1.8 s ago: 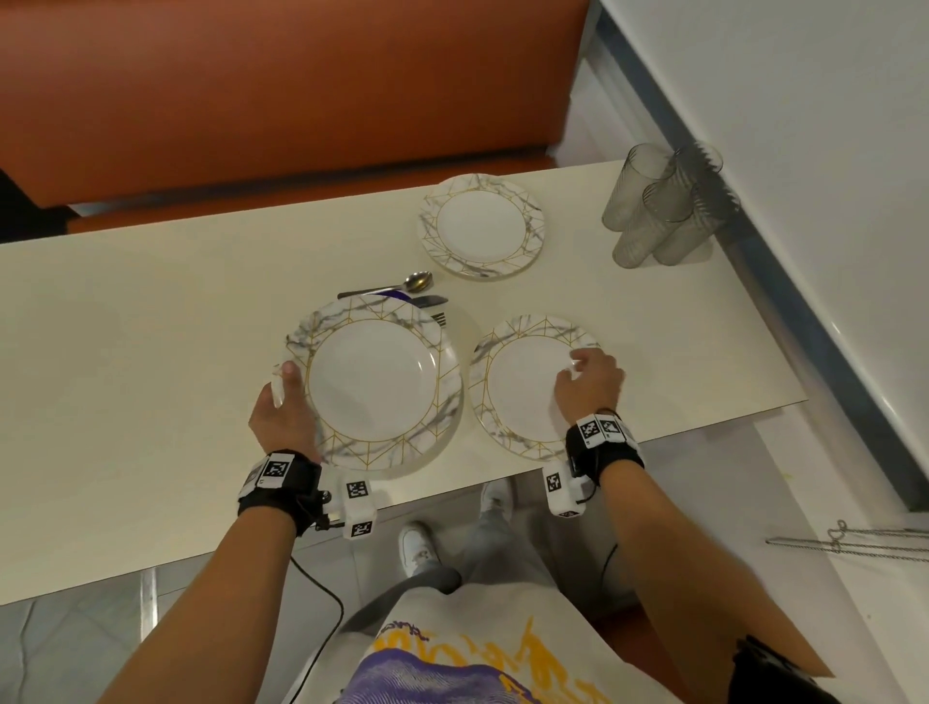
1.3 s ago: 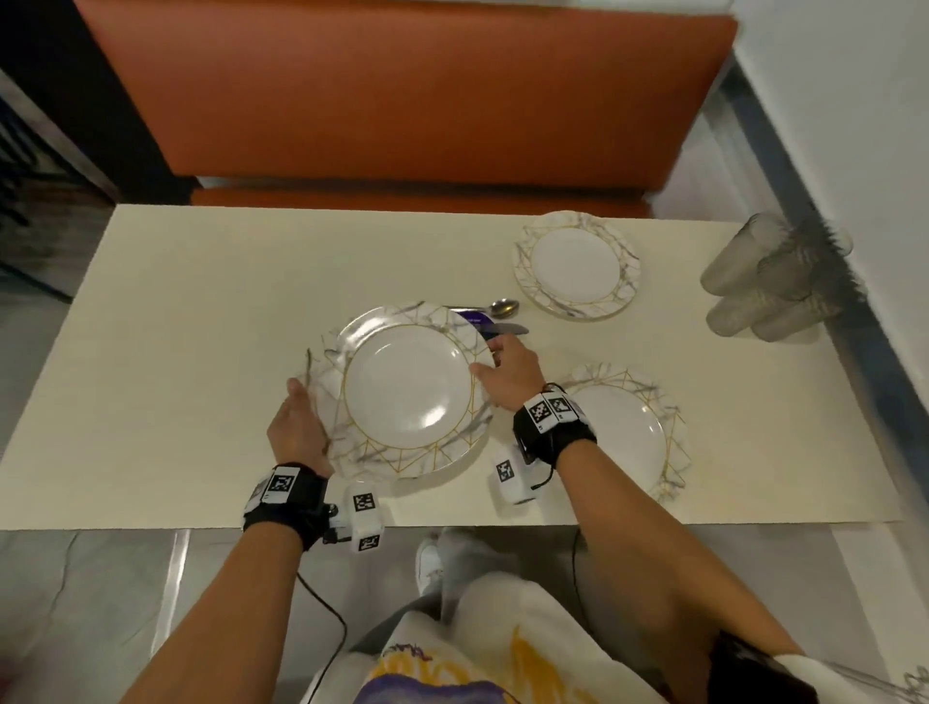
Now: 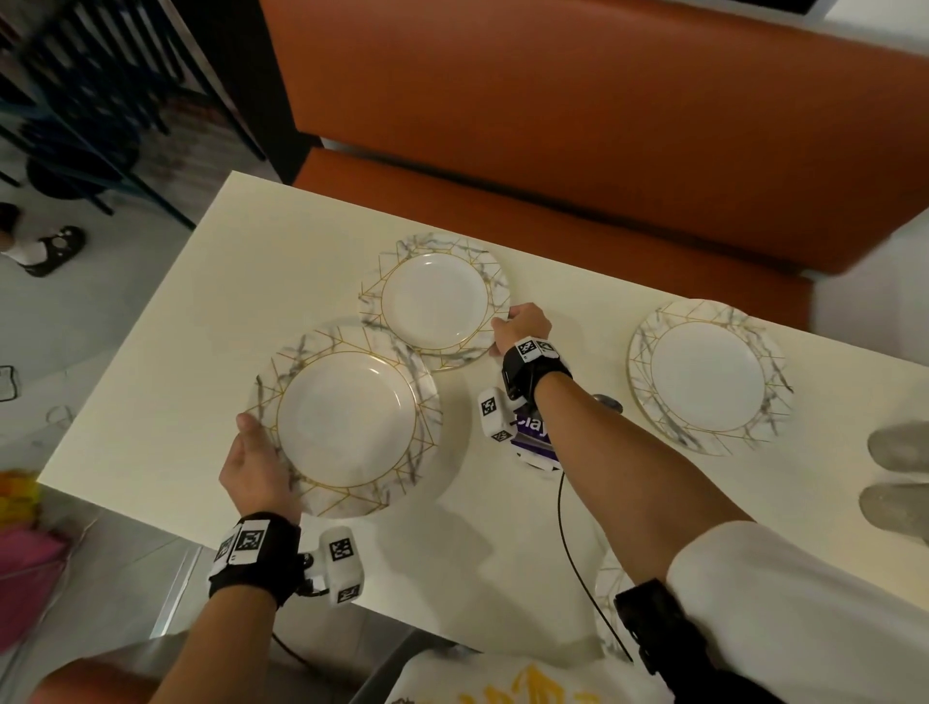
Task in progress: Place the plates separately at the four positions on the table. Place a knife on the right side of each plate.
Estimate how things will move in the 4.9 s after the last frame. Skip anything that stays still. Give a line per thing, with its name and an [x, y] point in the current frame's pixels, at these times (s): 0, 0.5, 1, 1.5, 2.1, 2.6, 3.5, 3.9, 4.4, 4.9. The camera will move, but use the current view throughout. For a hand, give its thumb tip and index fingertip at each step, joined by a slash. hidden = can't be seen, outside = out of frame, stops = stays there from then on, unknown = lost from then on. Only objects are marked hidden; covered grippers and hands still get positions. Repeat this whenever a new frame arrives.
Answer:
white marbled plate with gold lines: [345, 418] [345, 425] [367, 437] [368, 479] [362, 494] stops
silver table knife: [571, 402] [571, 402] [571, 402] [571, 402] [571, 402] [571, 402] [561, 416] [558, 423] stops
left hand: [243, 417]/[277, 421] [245, 421]/[278, 424] [270, 423]/[301, 427] [296, 449]/[293, 442] [296, 459]/[300, 441] [296, 450]/[301, 432] [532, 416]/[539, 405] [542, 423]/[549, 415] stops
right hand: [499, 324]/[502, 322] [502, 317]/[508, 311] [510, 366]/[500, 355] [451, 474]/[461, 452] [439, 516]/[452, 494] [451, 511]/[463, 494] [615, 439]/[621, 429] [614, 442]/[616, 433] [613, 440]/[610, 433] [615, 446]/[614, 440]

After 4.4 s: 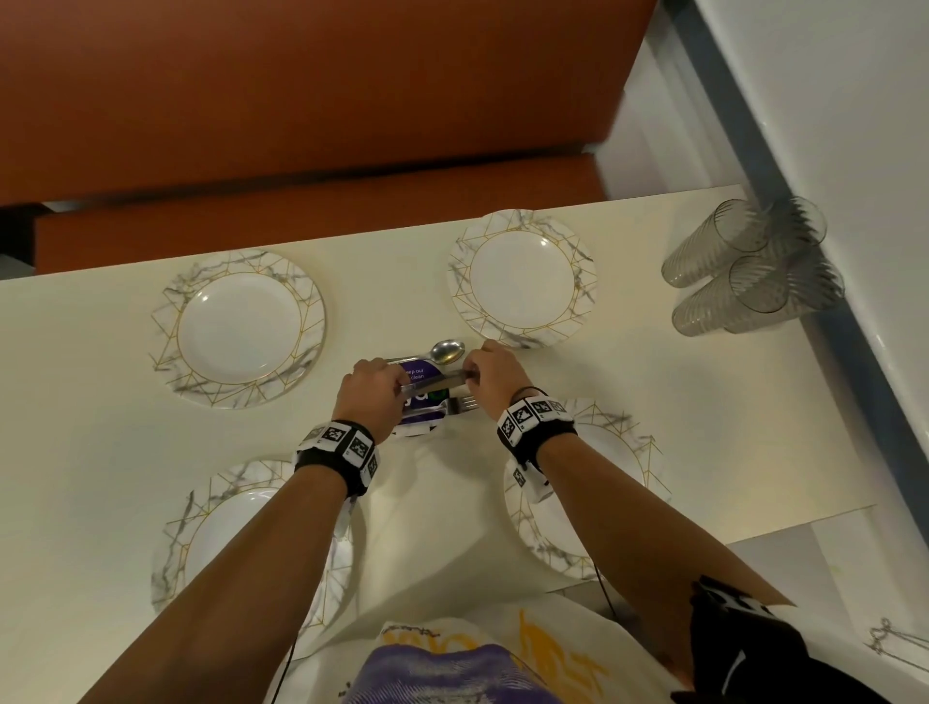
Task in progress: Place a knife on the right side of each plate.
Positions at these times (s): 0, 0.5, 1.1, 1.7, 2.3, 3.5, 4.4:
silver table knife: hidden hidden hidden [352, 383] [385, 518] [379, 548] hidden
silver table knife: [433, 383] [437, 384] [414, 328] [363, 384] [290, 501] [290, 509] [394, 495]
left hand: [399, 389]/[400, 383] [402, 395]/[404, 386] [394, 364]/[402, 358] [359, 404]/[368, 402] [297, 520]/[302, 514] [281, 530]/[301, 520] [402, 516]/[403, 512]
right hand: [470, 376]/[465, 371] [474, 380]/[470, 376] [443, 302]/[439, 294] [348, 384]/[360, 394] [388, 503]/[388, 508] [386, 556]/[376, 508] [414, 495]/[416, 489]

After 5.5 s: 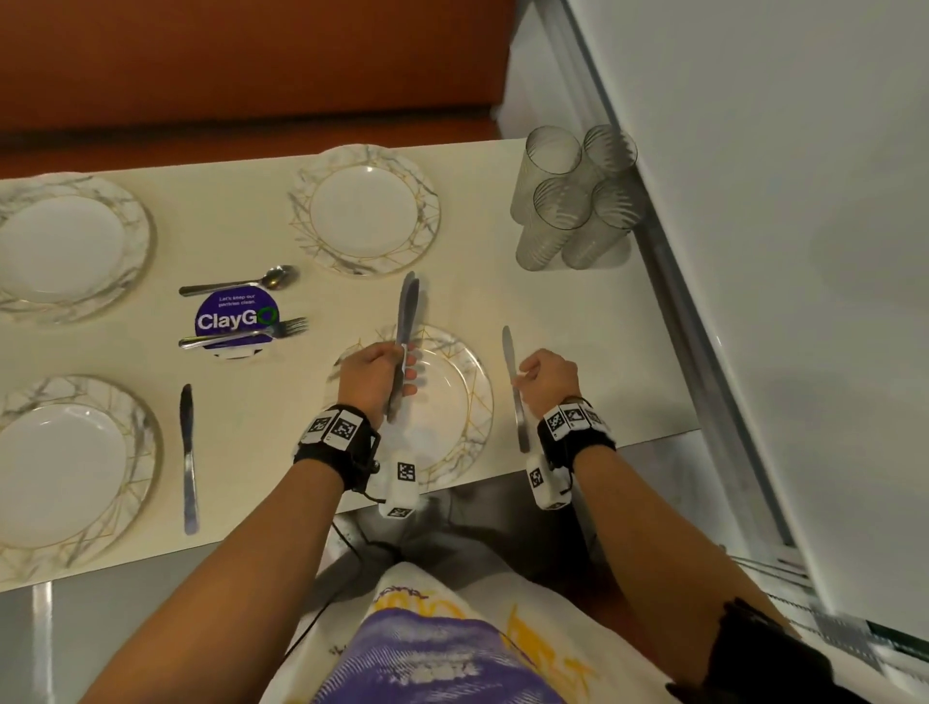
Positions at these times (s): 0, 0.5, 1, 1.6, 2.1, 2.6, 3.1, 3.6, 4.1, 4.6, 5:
silver table knife: hidden hidden hidden hidden hidden hidden [243, 190] [272, 208] [274, 217] stops
silver table knife: [402, 344] [394, 351] [396, 348] [389, 344] [255, 295] [168, 224] [261, 182] [343, 202] [341, 203] [336, 209] [326, 205]
left hand: [403, 358]/[415, 357] [394, 363]/[406, 358] [392, 360]/[407, 353] [380, 360]/[399, 357] [233, 340]/[241, 327] [142, 195]/[144, 193] [238, 191]/[235, 172] [268, 203]/[267, 196] [264, 203]/[261, 199] [270, 224]/[263, 203] [254, 218]/[249, 201]
right hand: [520, 380]/[521, 374] [512, 388]/[503, 355] [508, 389]/[499, 355] [435, 289]/[437, 271] [293, 240]/[297, 243] [208, 262]/[223, 260] [293, 216]/[291, 224] [365, 236]/[356, 235] [364, 235]/[356, 236] [360, 238]/[352, 241] [348, 235]/[342, 238]

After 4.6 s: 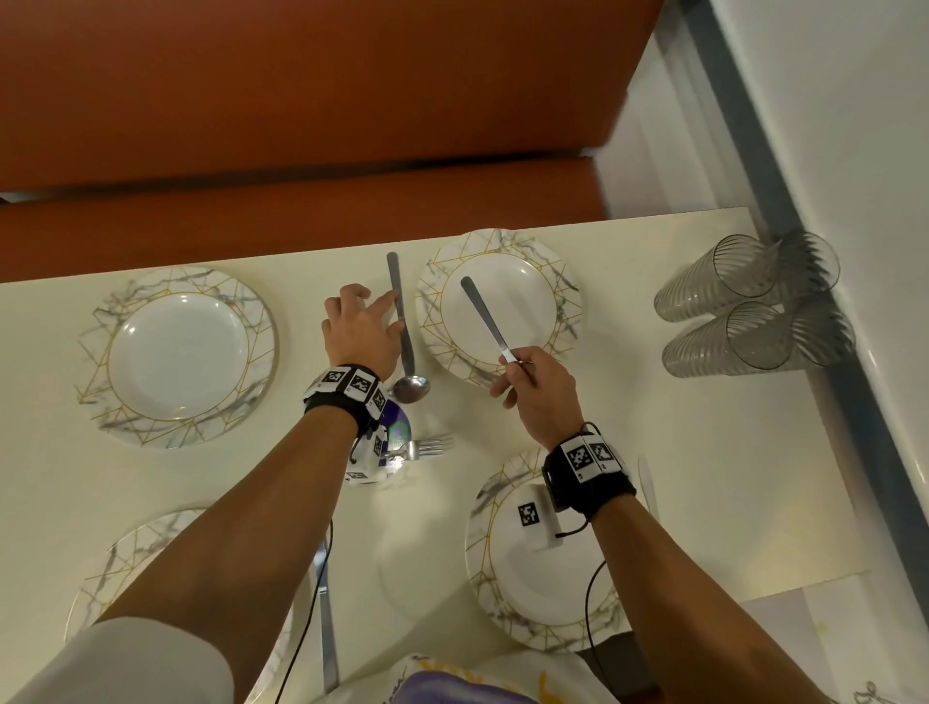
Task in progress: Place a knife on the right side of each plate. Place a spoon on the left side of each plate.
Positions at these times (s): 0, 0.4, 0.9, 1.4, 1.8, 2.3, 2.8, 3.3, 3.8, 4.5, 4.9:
silver table knife: [493, 331] [485, 328] [302, 349] [65, 401] [54, 377] [68, 371] [67, 363] stops
silver spoon: [398, 390] [398, 390] [398, 390] [398, 390] [398, 390] [398, 390] [398, 390] [398, 390] [385, 390] [359, 386] [332, 431]
left hand: [399, 324]/[389, 298] [386, 323]/[378, 299] [296, 363]/[297, 355] [54, 405]/[53, 395] [42, 380]/[44, 369] [53, 365]/[51, 356] [65, 374]/[57, 345] [75, 378]/[82, 346] [254, 410]/[265, 387] [338, 409]/[365, 415] [318, 470]/[341, 477]
right hand: [516, 361]/[505, 363] [505, 360]/[495, 360] [317, 390]/[317, 390] [152, 484]/[139, 478] [203, 453]/[181, 452] [210, 442]/[188, 441] [218, 447]/[198, 445] [296, 418]/[286, 413] [418, 382]/[435, 390] [378, 340]/[383, 340] [317, 446]/[335, 439]

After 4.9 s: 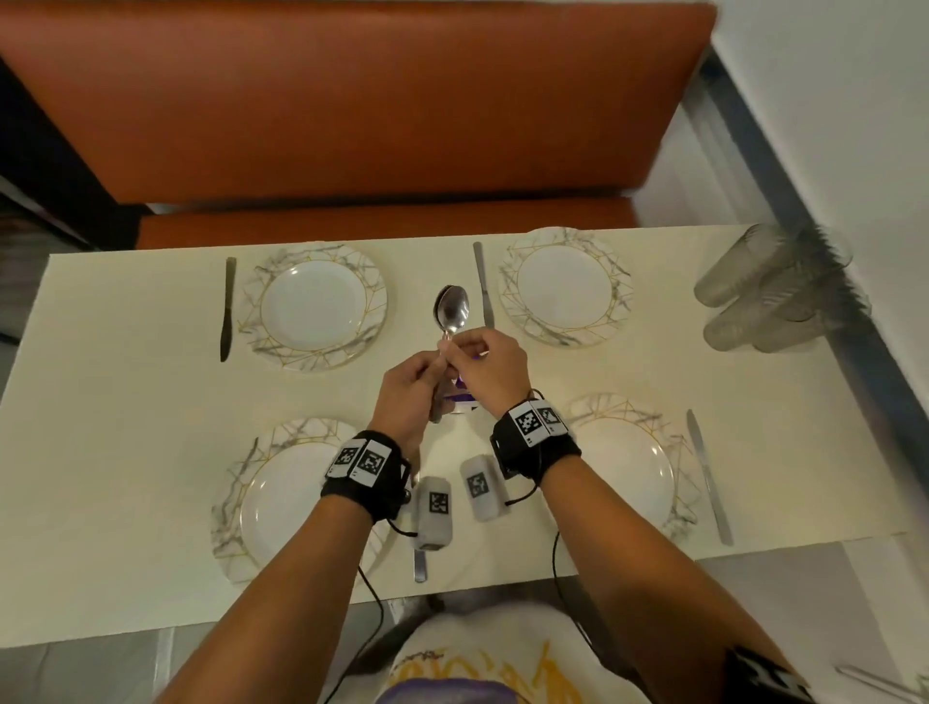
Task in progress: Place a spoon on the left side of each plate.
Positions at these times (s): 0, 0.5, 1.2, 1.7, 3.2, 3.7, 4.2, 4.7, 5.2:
silver spoon: hidden [423, 393] [449, 489] [443, 500] stops
silver spoon: hidden hidden hidden hidden [677, 429] [741, 475] [730, 475] stops
silver spoon: [447, 343] [415, 395] [375, 445] [369, 442] [588, 423] [630, 427] stops
left hand: [442, 360]/[457, 370] [414, 422]/[428, 419] [367, 465]/[381, 464] [360, 467]/[374, 462] [613, 443]/[610, 445] [661, 442]/[662, 447] stops
right hand: [444, 340]/[454, 342] [423, 394]/[427, 395] [451, 489]/[450, 495] [446, 501]/[446, 498] [680, 425]/[674, 424] [747, 474]/[738, 473] [736, 475]/[729, 474] [738, 474]/[731, 473] [743, 448]/[734, 449]

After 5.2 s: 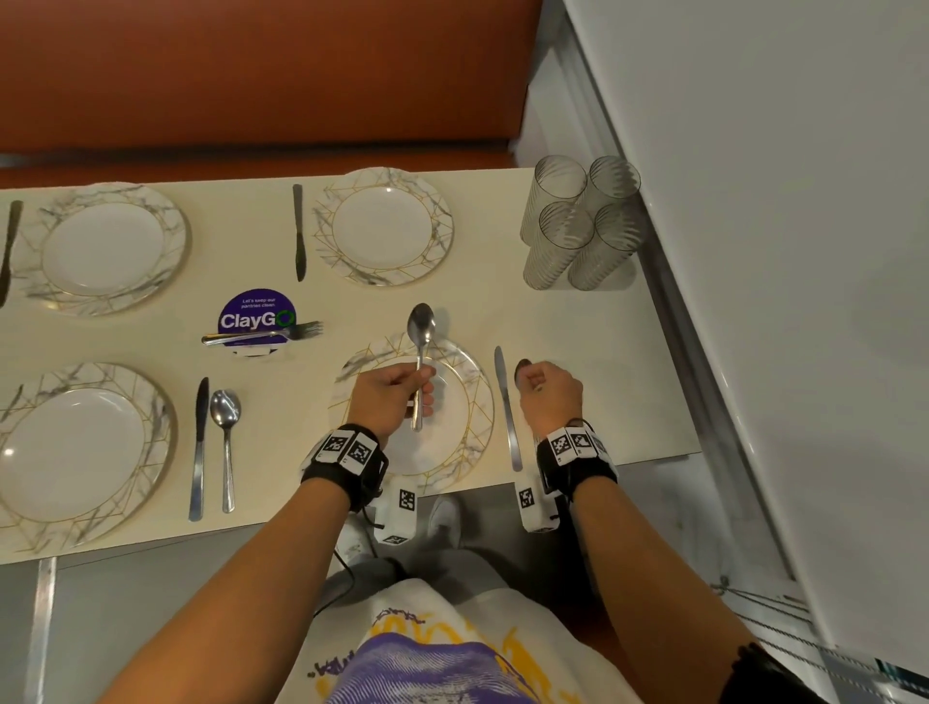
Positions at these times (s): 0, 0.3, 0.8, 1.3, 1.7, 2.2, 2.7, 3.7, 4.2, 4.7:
silver spoon: hidden hidden hidden hidden [255, 233] [279, 233] stops
silver spoon: [420, 361] [401, 352] [255, 314] [203, 264] [265, 240] [322, 249] [328, 250] [271, 235] [89, 233] outside
left hand: [427, 372]/[433, 373] [403, 361]/[411, 365] [220, 325]/[219, 306] [193, 264]/[194, 251] [252, 237]/[254, 228] [271, 228]/[276, 225] [271, 226]/[276, 222] [226, 205]/[232, 216] [85, 230]/[92, 229] outside
right hand: [527, 377]/[519, 379] [402, 310]/[416, 293] [273, 298]/[273, 297] [222, 285]/[218, 282] [258, 247]/[267, 252] [320, 256]/[323, 260] [324, 256]/[329, 260] [268, 244]/[274, 247] [103, 246]/[102, 249] [40, 284]/[26, 282]

